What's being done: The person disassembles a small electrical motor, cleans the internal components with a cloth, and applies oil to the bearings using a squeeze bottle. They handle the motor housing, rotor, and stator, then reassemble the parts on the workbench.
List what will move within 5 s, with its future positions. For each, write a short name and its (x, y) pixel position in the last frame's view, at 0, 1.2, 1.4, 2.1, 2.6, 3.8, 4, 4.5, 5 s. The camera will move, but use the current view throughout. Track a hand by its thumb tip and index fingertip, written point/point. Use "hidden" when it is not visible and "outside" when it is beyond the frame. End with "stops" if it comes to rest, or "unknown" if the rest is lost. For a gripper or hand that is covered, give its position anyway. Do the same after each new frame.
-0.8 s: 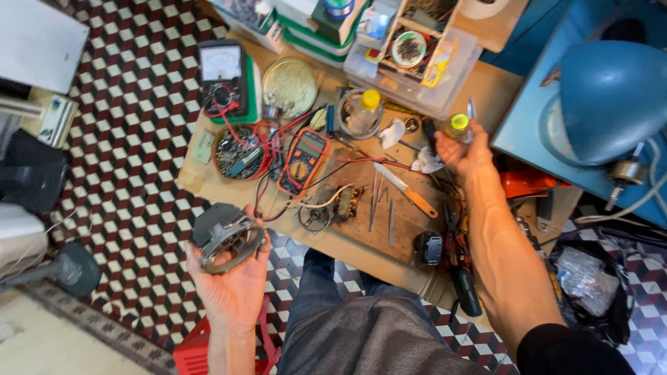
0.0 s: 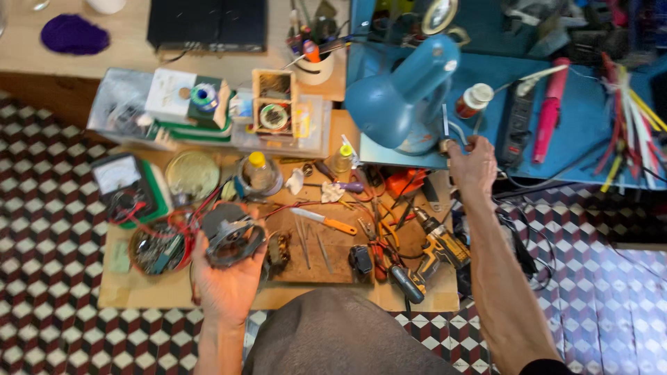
grey metal motor housing with bracket: (232, 235) (214, 279) (201, 290) (222, 273) (316, 273) (311, 275) (313, 274) (310, 273) (298, 286)
left hand: (199, 232)/(222, 207) (194, 285)/(205, 276) (178, 295)/(191, 282) (202, 284)/(211, 271) (299, 248)/(319, 253) (253, 259)/(250, 255) (251, 261)/(248, 256) (251, 259)/(249, 247) (269, 269)/(305, 293)
right hand: (455, 144)/(475, 142) (445, 141)/(457, 136) (448, 140)/(455, 136) (292, 265)/(294, 248) (331, 251)/(329, 257) (314, 282)/(333, 266) (312, 282)/(330, 263) (311, 286)/(329, 263) (302, 307)/(317, 271)

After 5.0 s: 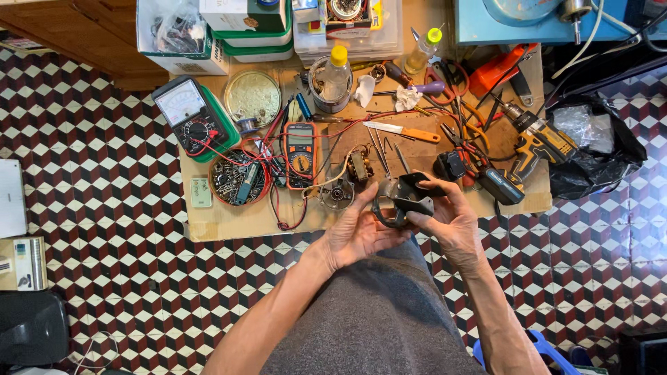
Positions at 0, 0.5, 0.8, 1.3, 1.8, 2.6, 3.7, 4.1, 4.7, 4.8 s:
grey metal motor housing with bracket: (402, 199) (415, 205) (429, 206) (441, 210) (452, 192) (402, 207) (374, 218) (358, 224) stops
copper-wound stator with cream wire lead: (360, 167) (360, 167) (360, 167) (355, 157) (354, 158) (347, 172) (340, 174) (336, 172) stops
left hand: (371, 185)/(405, 207) (397, 212)/(398, 194) (409, 220)/(401, 198) (359, 177)/(341, 128) (361, 177)/(339, 135) (303, 187)/(303, 188) (302, 215)/(315, 209) (307, 206)/(319, 212) (316, 212)/(323, 208) (316, 212)/(323, 209)
right hand: (412, 218)/(422, 181) (433, 216)/(442, 183) (442, 214)/(442, 190) (463, 214)/(450, 202) (475, 194)/(461, 183) (422, 218)/(413, 202) (393, 229)/(377, 218) (358, 237)/(387, 213) (349, 239)/(386, 210) (349, 239)/(387, 210)

